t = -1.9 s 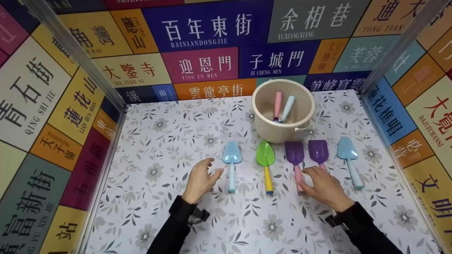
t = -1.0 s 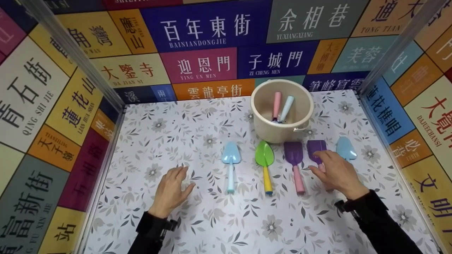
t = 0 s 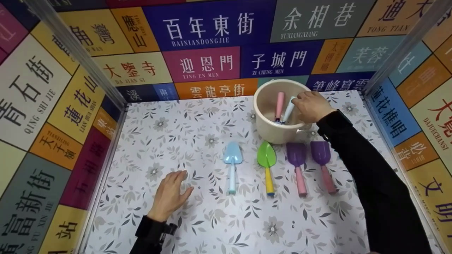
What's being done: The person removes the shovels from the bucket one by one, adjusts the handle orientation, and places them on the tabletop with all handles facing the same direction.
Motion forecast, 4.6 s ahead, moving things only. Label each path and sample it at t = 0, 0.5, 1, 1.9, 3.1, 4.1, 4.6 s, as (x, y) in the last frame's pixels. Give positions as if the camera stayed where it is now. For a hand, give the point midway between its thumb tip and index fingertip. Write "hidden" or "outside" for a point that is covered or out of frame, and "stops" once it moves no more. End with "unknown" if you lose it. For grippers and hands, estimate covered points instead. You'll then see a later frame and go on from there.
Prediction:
light blue shovel: (287, 113) (287, 113) (287, 111) (292, 111) (316, 107) (334, 142) (313, 141)
left hand: (193, 176) (195, 176) (195, 177) (194, 178) (194, 178) (206, 172) (232, 162)
right hand: (301, 108) (293, 113) (291, 118) (295, 116) (328, 106) (338, 145) (315, 143)

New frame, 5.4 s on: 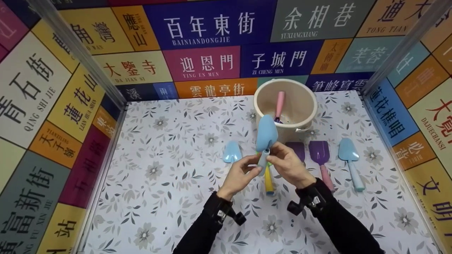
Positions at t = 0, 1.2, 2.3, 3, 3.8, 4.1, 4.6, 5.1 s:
light blue shovel: (266, 146) (260, 160) (258, 158) (254, 161) (247, 157) (230, 154) (201, 154) (201, 160)
left hand: (266, 158) (249, 163) (248, 160) (250, 162) (244, 161) (230, 158) (206, 161) (208, 169)
right hand: (268, 149) (289, 136) (282, 145) (276, 147) (281, 144) (290, 153) (307, 162) (319, 169)

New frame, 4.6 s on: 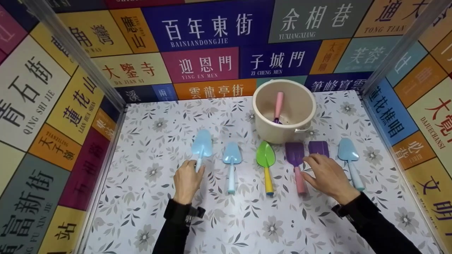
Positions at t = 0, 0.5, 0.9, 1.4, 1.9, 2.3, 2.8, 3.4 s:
light blue shovel: (200, 155) (200, 162) (203, 167) stops
left hand: (206, 162) (207, 170) (209, 172) (211, 173) (210, 171) (202, 158) (201, 162) (198, 167)
right hand: (306, 162) (318, 169) (322, 172) (321, 173) (321, 172) (321, 169) (321, 164) (321, 134)

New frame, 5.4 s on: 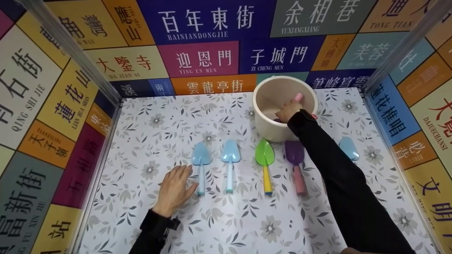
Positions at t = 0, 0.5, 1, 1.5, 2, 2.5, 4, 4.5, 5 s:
purple shovel with pink handle: (287, 109) (294, 106) (302, 103) (311, 99) (318, 108) (322, 126) (269, 142) (258, 148) (258, 148)
left hand: (199, 171) (197, 172) (196, 172) (198, 173) (201, 172) (204, 171) (263, 156) (266, 158) (265, 160)

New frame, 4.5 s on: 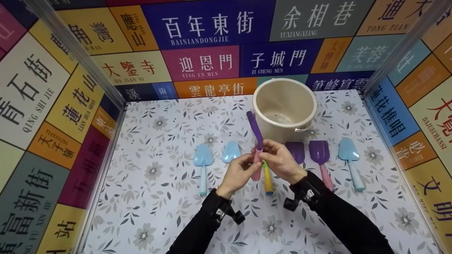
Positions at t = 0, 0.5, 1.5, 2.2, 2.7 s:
purple shovel with pink handle: (258, 147) (258, 147) (209, 150) (174, 162) (169, 167)
left hand: (266, 158) (265, 159) (211, 161) (179, 172) (175, 176)
right hand: (261, 148) (260, 149) (299, 153) (327, 156) (328, 159)

